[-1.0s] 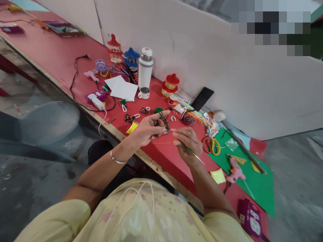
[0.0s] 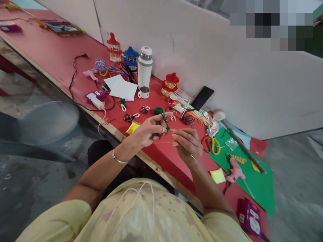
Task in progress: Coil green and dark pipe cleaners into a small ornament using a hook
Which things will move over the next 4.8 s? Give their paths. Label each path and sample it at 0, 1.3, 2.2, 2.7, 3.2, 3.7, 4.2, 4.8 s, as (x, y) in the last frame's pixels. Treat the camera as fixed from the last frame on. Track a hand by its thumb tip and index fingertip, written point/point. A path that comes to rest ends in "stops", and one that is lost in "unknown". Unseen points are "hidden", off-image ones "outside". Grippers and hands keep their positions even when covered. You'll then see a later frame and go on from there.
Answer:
green-handled crochet hook: (186, 149) (190, 133) (193, 144) (179, 133) (188, 137) (193, 130) (192, 131) (191, 131)
left hand: (168, 131)/(172, 111) (167, 132)/(174, 118) (166, 128)/(171, 118) (169, 127)/(168, 114) (168, 126)/(168, 115) (166, 125)/(168, 117) stops
right hand: (171, 143)/(173, 136) (185, 125)/(177, 130) (178, 137)/(175, 135) (169, 128)/(167, 126) (187, 127)/(173, 125) (206, 122)/(184, 125) (204, 122)/(182, 127) (200, 122)/(180, 126)

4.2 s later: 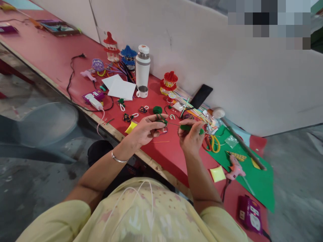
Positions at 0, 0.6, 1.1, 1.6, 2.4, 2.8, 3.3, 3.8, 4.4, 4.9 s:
green-handled crochet hook: (191, 129) (189, 129) (184, 130) (180, 130) (176, 132) (182, 123) (186, 123) (185, 124) (186, 127) (185, 128)
left hand: (165, 125)/(166, 116) (165, 125)/(166, 117) (168, 126)/(169, 116) (167, 124)/(166, 112) (167, 121)/(165, 114) (164, 126)/(166, 113) (161, 123)/(163, 123) (159, 122)/(163, 121) (160, 122)/(162, 117) (160, 120)/(163, 116)
right hand: (202, 120)/(181, 125) (198, 120)/(179, 125) (181, 122)/(172, 124) (176, 128)/(171, 121) (171, 133)/(169, 122) (185, 120)/(176, 121) (184, 120)/(176, 122) (179, 121)/(171, 122) (180, 123)/(172, 122) (178, 125)/(170, 124)

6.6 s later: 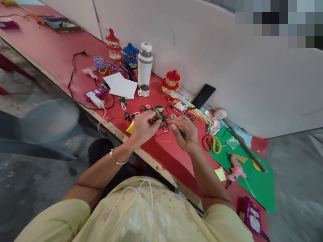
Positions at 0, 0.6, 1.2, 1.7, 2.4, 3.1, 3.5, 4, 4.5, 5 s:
green-handled crochet hook: (181, 131) (173, 137) (173, 137) (172, 139) (171, 137) (172, 140) (172, 142) (174, 141) (178, 141) (186, 138)
small green yarn ornament: (164, 119) (161, 117) (161, 117) (161, 119) (159, 120) (161, 121) (161, 120) (164, 120) (160, 125) (160, 125)
left hand: (160, 120)/(164, 114) (158, 114)/(161, 111) (154, 119)/(160, 116) (161, 120)/(163, 120) (158, 119)/(161, 111) (161, 120)/(162, 111) (159, 120)/(163, 113) (164, 121)/(164, 109) (159, 125)/(161, 112) (158, 125)/(162, 116)
right hand: (171, 128)/(166, 125) (164, 134)/(160, 125) (163, 135)/(160, 125) (162, 136)/(158, 128) (163, 134)/(158, 125) (163, 134)/(159, 126) (163, 135)/(158, 127) (165, 135)/(162, 128) (166, 137)/(160, 131) (176, 137)/(168, 133)

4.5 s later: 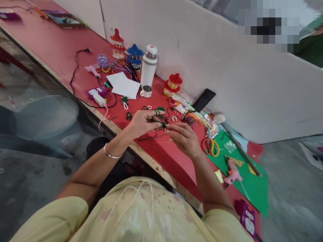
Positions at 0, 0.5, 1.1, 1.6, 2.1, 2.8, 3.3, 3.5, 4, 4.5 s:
green-handled crochet hook: (182, 143) (190, 139) (186, 135) (186, 135) (185, 141) (176, 139) (184, 140) (187, 141) (193, 142) (194, 143)
left hand: (164, 126)/(165, 113) (162, 126)/(166, 117) (167, 124)/(168, 115) (167, 122)/(168, 116) (171, 127)/(170, 113) (168, 125)/(169, 110) (162, 127)/(167, 116) (162, 128)/(167, 116) (165, 130)/(170, 120) (165, 132)/(170, 121)
right hand: (169, 138)/(165, 132) (180, 138)/(172, 134) (183, 135)/(173, 130) (183, 134)/(174, 130) (178, 138)/(171, 132) (165, 139)/(166, 131) (170, 141)/(171, 131) (174, 142)/(173, 132) (180, 144)/(178, 134) (181, 145)/(178, 135)

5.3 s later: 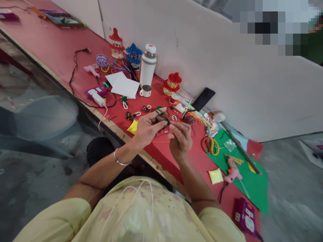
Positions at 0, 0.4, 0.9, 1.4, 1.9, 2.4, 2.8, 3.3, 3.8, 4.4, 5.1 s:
green-handled crochet hook: (177, 139) (184, 133) (189, 136) (194, 139) (179, 139) (185, 128) (189, 129) (188, 134) (174, 144) (182, 140) (183, 136)
left hand: (170, 122)/(168, 110) (167, 123)/(167, 113) (166, 125)/(167, 117) (164, 127)/(168, 121) (171, 125)/(170, 112) (166, 128)/(169, 119) (165, 129)/(170, 122) (165, 127)/(167, 118) (168, 123)/(168, 113) (163, 128)/(166, 120) (168, 128)/(169, 120)
right hand: (168, 135)/(170, 127) (175, 134)/(171, 126) (178, 138)/(175, 129) (182, 141)/(179, 133) (168, 135)/(170, 125) (186, 128)/(176, 126) (190, 128)/(178, 128) (180, 134)/(173, 131) (165, 139)/(166, 131) (172, 140)/(168, 133) (179, 135)/(172, 131)

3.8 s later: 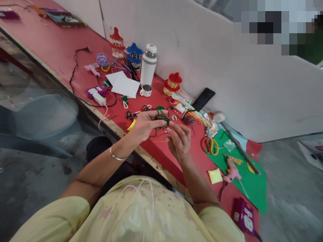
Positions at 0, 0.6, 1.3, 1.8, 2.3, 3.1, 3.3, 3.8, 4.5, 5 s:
green-handled crochet hook: (175, 143) (182, 140) (183, 135) (184, 133) (180, 133) (184, 136) (180, 141) (180, 144) (178, 140) (188, 143)
small green yarn ornament: (167, 122) (164, 125) (168, 127) (170, 131) (171, 134) (172, 128) (170, 127) (169, 124) (171, 126) (168, 127)
left hand: (169, 123)/(168, 113) (164, 127)/(166, 120) (169, 128)/(170, 119) (171, 124)/(170, 122) (168, 129)/(170, 123) (172, 130)/(171, 116) (172, 129)/(172, 116) (171, 125)/(170, 114) (174, 126)/(173, 118) (168, 128)/(170, 120)
right hand: (165, 138)/(166, 130) (172, 140)/(168, 132) (179, 135)/(172, 130) (187, 129)/(176, 128) (187, 126)/(178, 130) (179, 134)/(175, 130) (170, 137)/(169, 134) (169, 137)/(167, 134) (169, 135)/(168, 131) (173, 140)/(173, 136)

